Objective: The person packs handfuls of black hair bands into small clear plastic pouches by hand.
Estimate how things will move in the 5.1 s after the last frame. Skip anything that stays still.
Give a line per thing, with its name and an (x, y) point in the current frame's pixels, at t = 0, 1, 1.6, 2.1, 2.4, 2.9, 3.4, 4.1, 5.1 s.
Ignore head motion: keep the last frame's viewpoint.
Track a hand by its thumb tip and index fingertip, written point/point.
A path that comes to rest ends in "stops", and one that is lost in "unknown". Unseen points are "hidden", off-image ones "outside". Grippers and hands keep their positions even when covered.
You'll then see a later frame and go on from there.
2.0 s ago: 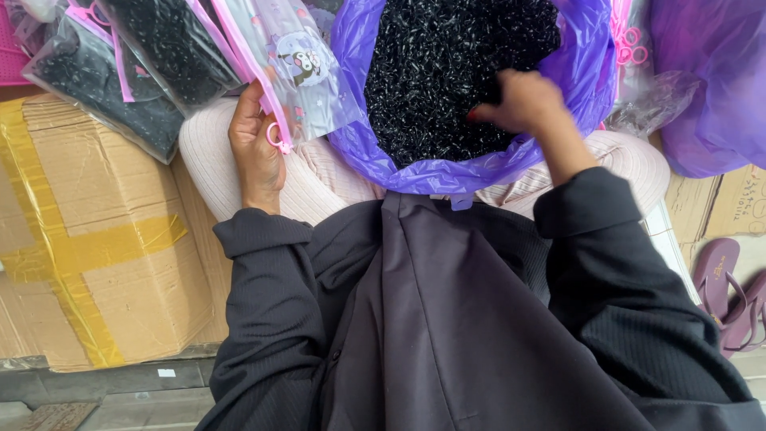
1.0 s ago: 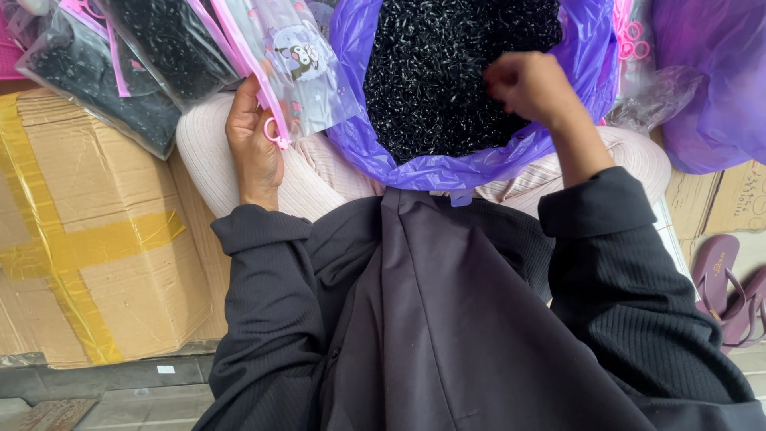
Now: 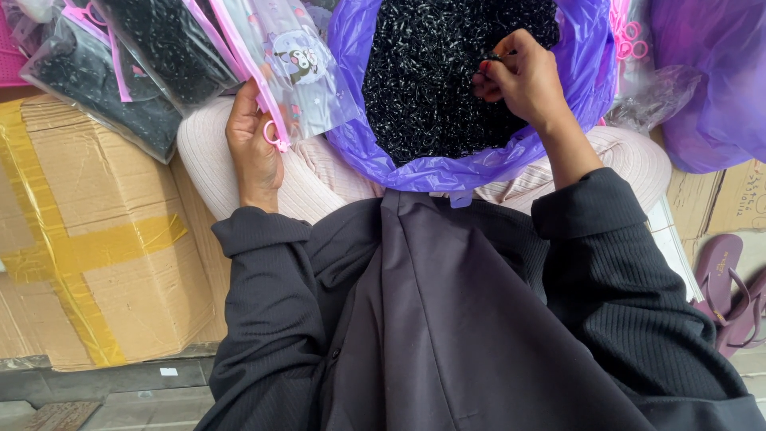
right hand: (487, 63)/(496, 58) (486, 76)/(465, 52) (422, 142)/(447, 102) (450, 52)/(447, 16) (403, 133)/(372, 100) (476, 59)/(467, 37) (442, 93)/(436, 78) (473, 62)/(482, 55) (474, 44)/(454, 30)

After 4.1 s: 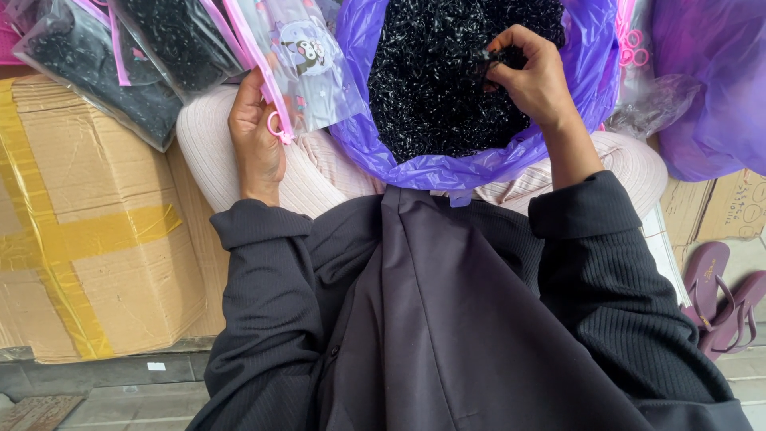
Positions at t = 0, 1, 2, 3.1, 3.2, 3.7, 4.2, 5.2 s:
clear plastic pouch with pink zipper and cartoon print: (299, 50) (300, 50) (303, 54) (296, 44) (313, 47) (428, 52) (445, 55) (462, 56)
handful of black hair bands: hidden hidden hidden (482, 33) (490, 52) (505, 53) (519, 54) (466, 87)
left hand: (285, 102)/(272, 64) (288, 99)/(276, 63) (289, 104)/(276, 65) (287, 104)/(278, 65) (296, 110)/(307, 71) (408, 110)/(420, 74) (437, 104)/(428, 47) (462, 114)/(443, 55)
right hand: (480, 64)/(490, 58) (481, 46)/(463, 32) (498, 67)/(480, 70) (482, 29)/(470, 27) (485, 61)/(464, 33) (417, 137)/(422, 76) (505, 65)/(516, 37) (469, 85)/(461, 64)

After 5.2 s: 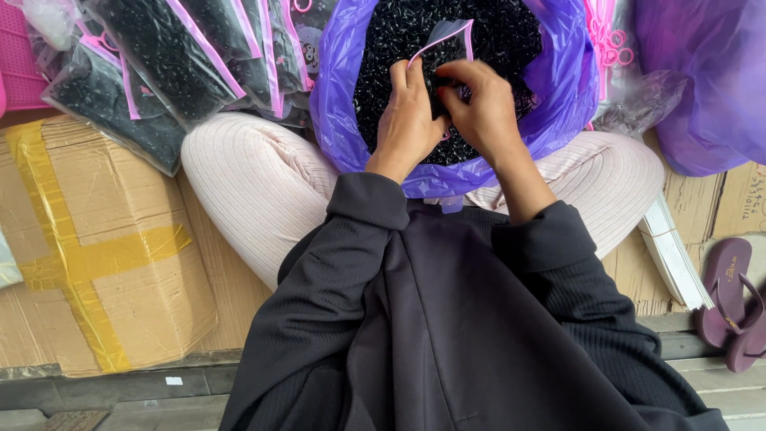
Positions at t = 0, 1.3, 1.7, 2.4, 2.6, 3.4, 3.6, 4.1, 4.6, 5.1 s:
clear plastic pouch with pink zipper and cartoon print: (440, 62) (454, 84) (452, 100) (457, 121) (445, 120) (412, 112) (416, 113) (427, 119) (416, 110) (421, 113)
handful of black hair bands: (444, 91) (449, 106) (447, 128) (438, 148) (433, 148) (409, 142) (411, 144) hidden hidden hidden
handful of black hair bands: hidden hidden hidden hidden hidden (474, 115) (501, 92) (442, 105) (434, 101) hidden
left hand: (446, 118)/(422, 63) (438, 91)/(440, 57) (437, 100)/(442, 84) (448, 106)/(451, 101) (423, 103)/(440, 93) (387, 99)/(403, 95) (391, 99)/(411, 93) (418, 108)/(421, 102) (400, 106)/(404, 99) (401, 109)/(413, 101)
right hand: (447, 89)/(437, 70) (472, 120)/(454, 107) (458, 126)/(442, 118) (465, 176)/(437, 174) (498, 127)/(464, 142) (478, 115)/(463, 101) (496, 88)/(486, 81) (454, 113)/(433, 69) (461, 158)/(456, 151) (499, 110)/(459, 100)

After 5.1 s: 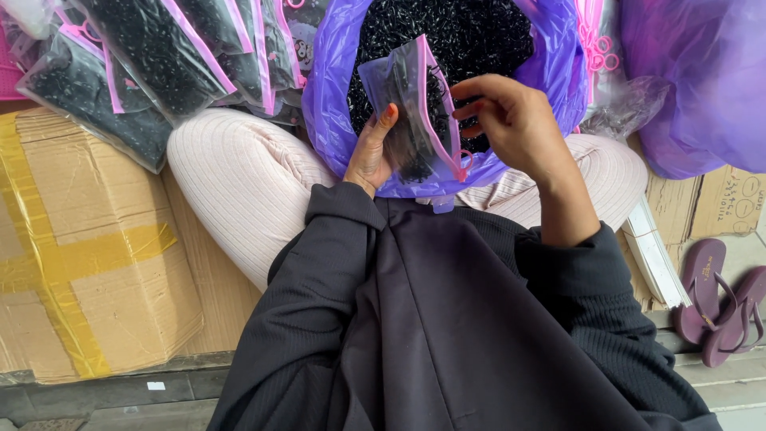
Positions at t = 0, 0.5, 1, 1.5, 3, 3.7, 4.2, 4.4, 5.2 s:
clear plastic pouch with pink zipper and cartoon print: (413, 113) (420, 113) (412, 99) (419, 91) (432, 117) (437, 106) (417, 122) (427, 122) (419, 89)
left hand: (393, 108)/(405, 100) (415, 115)/(421, 103) (407, 107)/(409, 94) (380, 71)/(387, 63) (351, 102)/(374, 90) (380, 100)/(367, 84) (395, 127)/(407, 71) (412, 129)/(418, 67) (302, 108)/(365, 88)
right hand: (490, 110)/(451, 100) (446, 104)/(434, 71) (440, 137)/(474, 73) (462, 136)/(462, 116) (475, 124)/(474, 94) (467, 129)/(454, 124) (425, 144)/(429, 82) (421, 136)/(423, 82) (470, 98)/(473, 94)

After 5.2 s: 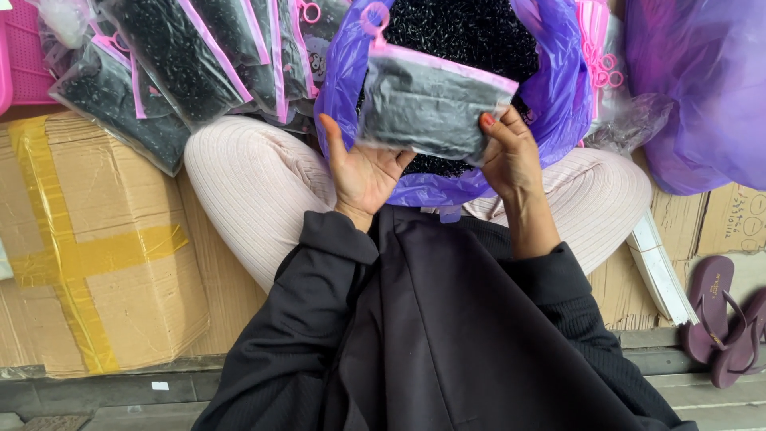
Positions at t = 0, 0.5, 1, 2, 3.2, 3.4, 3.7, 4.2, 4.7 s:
clear plastic pouch with pink zipper and cartoon print: (433, 105) (424, 114) (434, 139) (468, 129) (443, 131) (419, 119) (426, 125) (434, 132) (449, 143)
left hand: (321, 121)/(382, 103) (436, 119)/(422, 102) (432, 133)/(427, 122) (448, 154)/(446, 140) (441, 177)/(444, 159) (433, 165)/(429, 146) (436, 177)/(435, 156) (416, 122)/(426, 131) (453, 162)/(441, 146)
right hand: (483, 115)/(486, 110) (435, 150)/(441, 128) (473, 144)/(454, 117) (479, 95)/(483, 88) (458, 104)/(459, 81) (437, 164)/(440, 168) (445, 182)/(448, 171) (437, 171)/(442, 171) (440, 143)/(451, 131)

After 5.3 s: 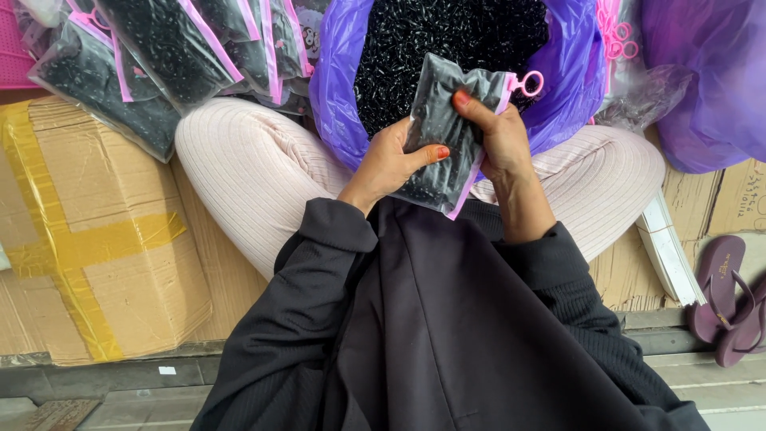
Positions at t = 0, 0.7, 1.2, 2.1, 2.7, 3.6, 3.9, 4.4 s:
clear plastic pouch with pink zipper and cartoon print: (455, 134) (460, 117) (458, 106) (439, 125) (425, 131) (431, 128) (413, 129) (431, 110)
left hand: (451, 154)/(445, 135) (413, 129)/(423, 142) (426, 137)/(423, 134) (424, 128)/(422, 128) (411, 121)/(403, 77) (416, 136)/(429, 68) (358, 95)/(443, 83) (393, 123)/(388, 130)
right hand: (450, 92)/(455, 95) (496, 71)/(476, 78) (512, 76)/(487, 72) (434, 112)/(443, 100) (438, 141)/(433, 118) (438, 121)/(430, 61) (456, 97)/(473, 59) (502, 78)/(490, 80)

